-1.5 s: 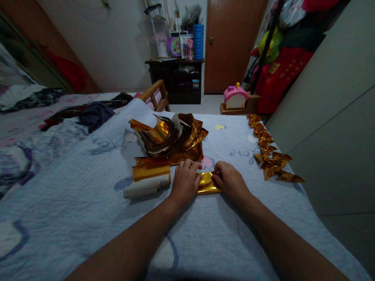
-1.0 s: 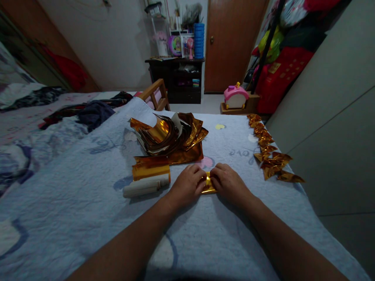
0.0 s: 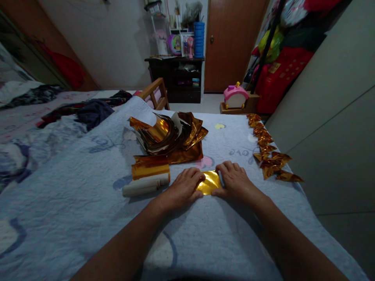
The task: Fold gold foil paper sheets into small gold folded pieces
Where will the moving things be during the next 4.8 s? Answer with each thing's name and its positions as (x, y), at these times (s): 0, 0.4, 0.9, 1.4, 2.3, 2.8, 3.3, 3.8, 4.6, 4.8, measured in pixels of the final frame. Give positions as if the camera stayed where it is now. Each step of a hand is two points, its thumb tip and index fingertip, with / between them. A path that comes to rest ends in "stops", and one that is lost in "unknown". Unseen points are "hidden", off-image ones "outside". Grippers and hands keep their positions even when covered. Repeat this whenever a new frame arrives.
left hand: (201, 193)/(206, 183) (200, 195)/(206, 183) (205, 194)/(206, 186) (205, 189)/(206, 191) (202, 185)/(203, 187) (201, 185)/(199, 190) (202, 186)/(199, 189) (201, 186)/(198, 190) (202, 188)/(202, 190) (205, 188)/(202, 189)
right hand: (212, 191)/(216, 174) (223, 189)/(217, 168) (214, 194)/(210, 184) (214, 188)/(210, 191) (214, 183)/(213, 188) (214, 184)/(214, 188) (214, 184)/(215, 190) (214, 184)/(216, 190) (211, 183)/(212, 183) (207, 184)/(209, 181)

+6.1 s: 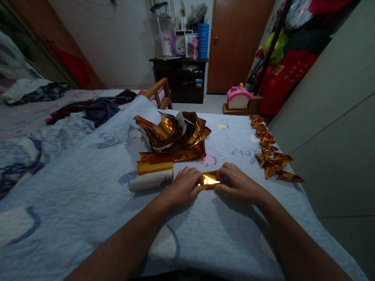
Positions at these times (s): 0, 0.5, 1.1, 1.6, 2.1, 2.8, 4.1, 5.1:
gold foil sheet with white back: (209, 180) (207, 181) (207, 181) (209, 180) (210, 181) (209, 180) (210, 169) (205, 179)
left hand: (200, 187)/(202, 187) (198, 190)/(198, 188) (202, 186)/(199, 187) (209, 189)/(213, 192) (207, 191)/(209, 191) (208, 192)/(207, 188) (202, 174)/(207, 174) (206, 173)/(207, 174)
right hand: (217, 184)/(218, 182) (217, 184)/(220, 188) (215, 183)/(218, 187) (216, 183)/(215, 185) (221, 184)/(220, 179) (220, 184)/(216, 186) (212, 177)/(209, 172) (213, 183)/(206, 179)

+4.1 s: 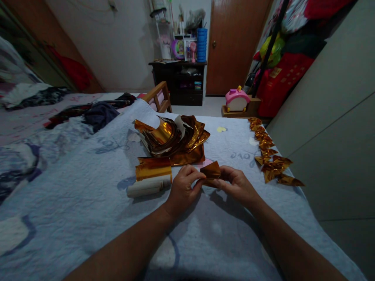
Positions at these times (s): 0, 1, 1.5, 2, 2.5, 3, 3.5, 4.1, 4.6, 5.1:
gold foil sheet with white back: (209, 174) (204, 184) (204, 177) (202, 174) (207, 176) (207, 175) (206, 175) (208, 171) stops
left hand: (202, 179)/(206, 179) (205, 178)/(207, 179) (198, 167)/(194, 167) (195, 166)/(187, 162) (205, 177)/(205, 173) (206, 177)/(206, 171) (206, 178)/(206, 171) (201, 175)/(209, 172) (205, 179)/(203, 176) (207, 179)/(204, 177)
right hand: (211, 182)/(208, 177) (212, 189)/(205, 184) (222, 172)/(223, 171) (216, 182)/(208, 176) (214, 188)/(207, 180) (210, 192)/(208, 184) (212, 189)/(208, 185) (214, 178)/(214, 178) (214, 178)/(221, 170) (215, 174)/(215, 174)

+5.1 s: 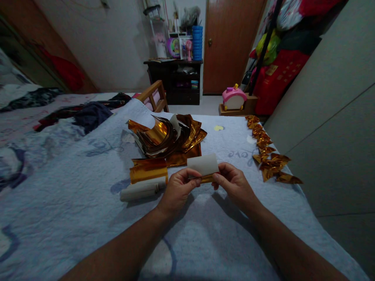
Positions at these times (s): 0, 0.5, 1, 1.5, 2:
right hand: (212, 175)/(211, 174) (213, 174)/(213, 174) (213, 175)/(215, 178) (213, 179)/(213, 181) (212, 181)/(214, 186)

